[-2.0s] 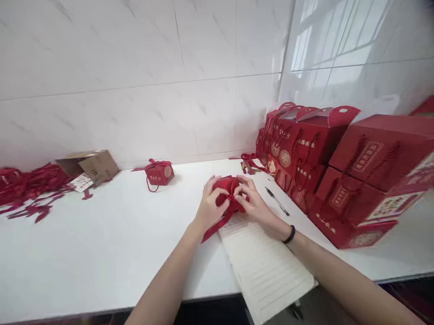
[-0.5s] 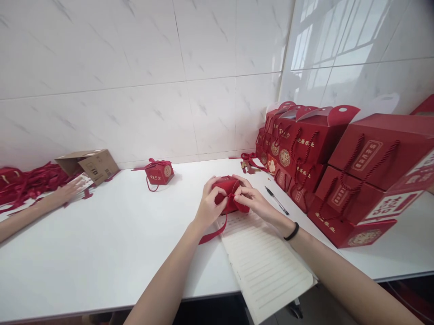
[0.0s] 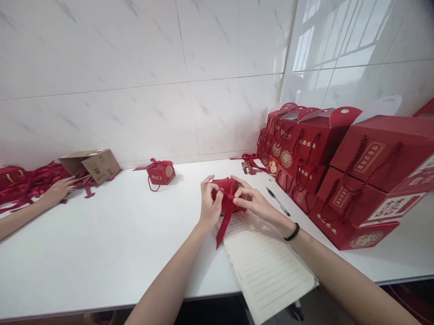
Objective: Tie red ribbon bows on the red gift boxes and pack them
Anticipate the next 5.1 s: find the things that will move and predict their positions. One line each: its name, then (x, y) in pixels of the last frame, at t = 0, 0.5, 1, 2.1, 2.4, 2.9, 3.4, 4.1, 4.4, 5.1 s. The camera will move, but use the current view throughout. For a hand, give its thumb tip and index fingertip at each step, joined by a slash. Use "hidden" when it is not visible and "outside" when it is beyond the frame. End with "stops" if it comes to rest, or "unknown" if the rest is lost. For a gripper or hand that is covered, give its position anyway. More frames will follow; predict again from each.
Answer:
small red gift box: (227, 196) (223, 196) (224, 195) (217, 204) (219, 203) (219, 203) (219, 203) (222, 202) (226, 199) (210, 181)
red satin ribbon: (228, 198) (222, 194) (220, 188) (219, 220) (220, 215) (220, 220) (219, 220) (224, 215) (228, 200) (203, 163)
left hand: (219, 190)/(219, 193) (205, 183)/(210, 183) (197, 182)/(201, 182) (174, 182)/(183, 184) (173, 182)/(183, 184) (173, 182)/(184, 184) (175, 181)/(183, 184) (175, 183)/(182, 184) (176, 181)/(184, 183) (148, 141)/(158, 145)
right hand: (232, 199)/(236, 205) (230, 199)/(233, 200) (235, 195)/(238, 199) (260, 168)/(261, 181) (270, 161)/(266, 176) (256, 171)/(258, 184) (237, 227)/(245, 229) (254, 213)/(260, 213) (260, 194)/(265, 197) (228, 134)/(235, 138)

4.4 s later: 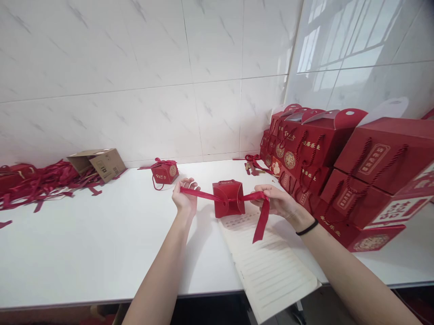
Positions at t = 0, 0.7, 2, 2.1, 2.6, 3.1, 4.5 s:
small red gift box: (229, 199) (213, 180) (194, 252) (194, 253) (189, 264) (181, 289) (186, 271)
red satin ribbon: (231, 200) (206, 162) (194, 222) (194, 223) (186, 230) (179, 223) (175, 166)
left hand: (179, 180)/(187, 182) (153, 141)/(163, 145) (154, 231)/(145, 254) (152, 231)/(140, 253) (113, 208)/(114, 215) (152, 169)/(147, 186) (178, 169)/(179, 173)
right hand: (263, 194)/(268, 198) (231, 134)/(238, 138) (253, 205)/(259, 213) (256, 205)/(264, 215) (264, 191)/(273, 204) (217, 146)/(197, 168) (169, 163)/(194, 147)

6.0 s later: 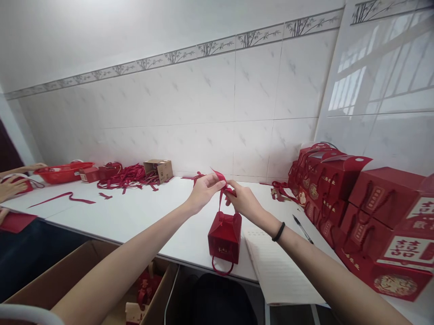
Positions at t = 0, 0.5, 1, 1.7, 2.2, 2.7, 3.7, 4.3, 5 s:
red satin ribbon: (224, 190) (227, 189) (229, 190) (229, 215) (227, 223) (228, 222) (229, 227) (228, 224) (224, 219)
left hand: (227, 181)/(225, 184) (223, 180)/(223, 181) (217, 186)/(216, 187) (198, 206)/(194, 205) (193, 217)/(190, 217) (217, 220)/(214, 228) (214, 227)/(204, 235) (213, 226)/(206, 232) (225, 221)/(216, 228)
right hand: (225, 192)/(221, 189) (236, 185)/(232, 182) (250, 186)/(257, 195) (276, 216)/(290, 222) (287, 240)/(302, 247) (242, 223)/(245, 232) (247, 229)/(258, 237) (248, 223)/(254, 230) (226, 216)/(221, 217)

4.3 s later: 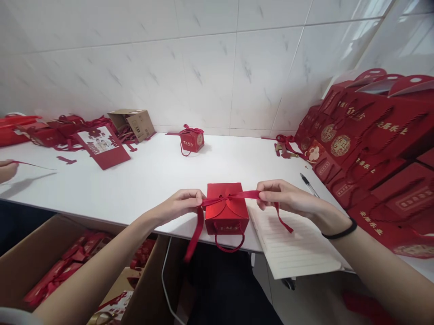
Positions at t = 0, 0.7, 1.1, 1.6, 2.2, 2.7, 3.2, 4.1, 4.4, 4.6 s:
small red gift box: (227, 209) (223, 225) (221, 226) (222, 227) (221, 226) (222, 226) (223, 226) (225, 232) stops
red satin ribbon: (226, 198) (222, 197) (215, 198) (213, 197) (214, 196) (213, 198) (215, 197) (219, 202) (218, 205) (220, 206)
left hand: (205, 201)/(196, 209) (224, 202)/(209, 211) (206, 204)/(208, 198) (208, 196)/(208, 199) (212, 187)/(218, 192) (216, 188)/(211, 187) (214, 200)/(215, 200) (216, 194)/(214, 204) stops
right hand: (256, 197)/(263, 205) (225, 192)/(216, 193) (219, 194)/(212, 193) (217, 193)/(212, 191) (216, 196)/(214, 188) (214, 201)/(227, 193) (217, 198)/(228, 193) (224, 198)/(224, 196) (228, 199)/(226, 200) (227, 212)/(225, 212)

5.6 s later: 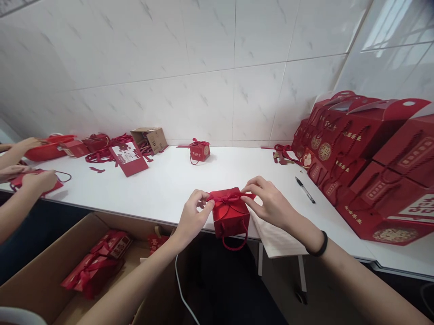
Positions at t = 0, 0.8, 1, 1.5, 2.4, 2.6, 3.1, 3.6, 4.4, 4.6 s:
small red gift box: (230, 214) (232, 216) (233, 218) (232, 216) (232, 218) (233, 217) (239, 214) (238, 210) (238, 210) (238, 215)
red satin ribbon: (228, 199) (230, 200) (231, 200) (229, 198) (231, 200) (232, 198) (239, 202) (236, 198) (240, 199) (236, 201)
left hand: (212, 200)/(211, 205) (219, 206)/(223, 200) (224, 202)/(227, 198) (223, 201)/(227, 199) (227, 201)/(230, 196) (228, 198)/(233, 196) (230, 202)/(235, 199) (230, 204)/(233, 197) stops
right hand: (243, 196)/(242, 197) (222, 194)/(223, 200) (223, 191)/(223, 198) (223, 177)/(224, 181) (239, 203)/(238, 204) (241, 202)/(239, 205) (245, 205)/(245, 207) (239, 204)/(240, 203) (248, 206)/(244, 206) (244, 205)/(241, 199)

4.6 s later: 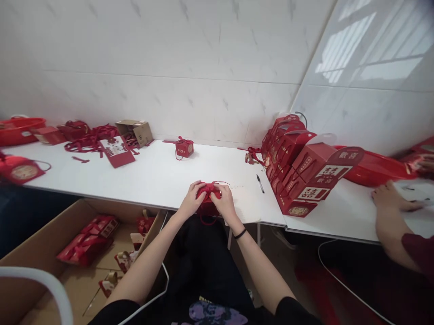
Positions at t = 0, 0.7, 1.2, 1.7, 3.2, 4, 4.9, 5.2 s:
small red gift box: (209, 200) (207, 199) (209, 196) (207, 197) (208, 195) (202, 193) (205, 196) (205, 196)
left hand: (204, 192)/(207, 185) (205, 192)/(206, 185) (200, 189)/(201, 189) (203, 190)/(205, 189) (198, 188)/(202, 182) (171, 181)/(171, 176) (197, 192)/(188, 200) (197, 192)/(188, 200)
right hand: (214, 193)/(212, 188) (212, 191)/(210, 191) (216, 192)/(215, 192) (210, 190)/(208, 190) (215, 184)/(216, 182) (269, 181)/(267, 183) (221, 188)/(225, 198) (223, 193)/(227, 202)

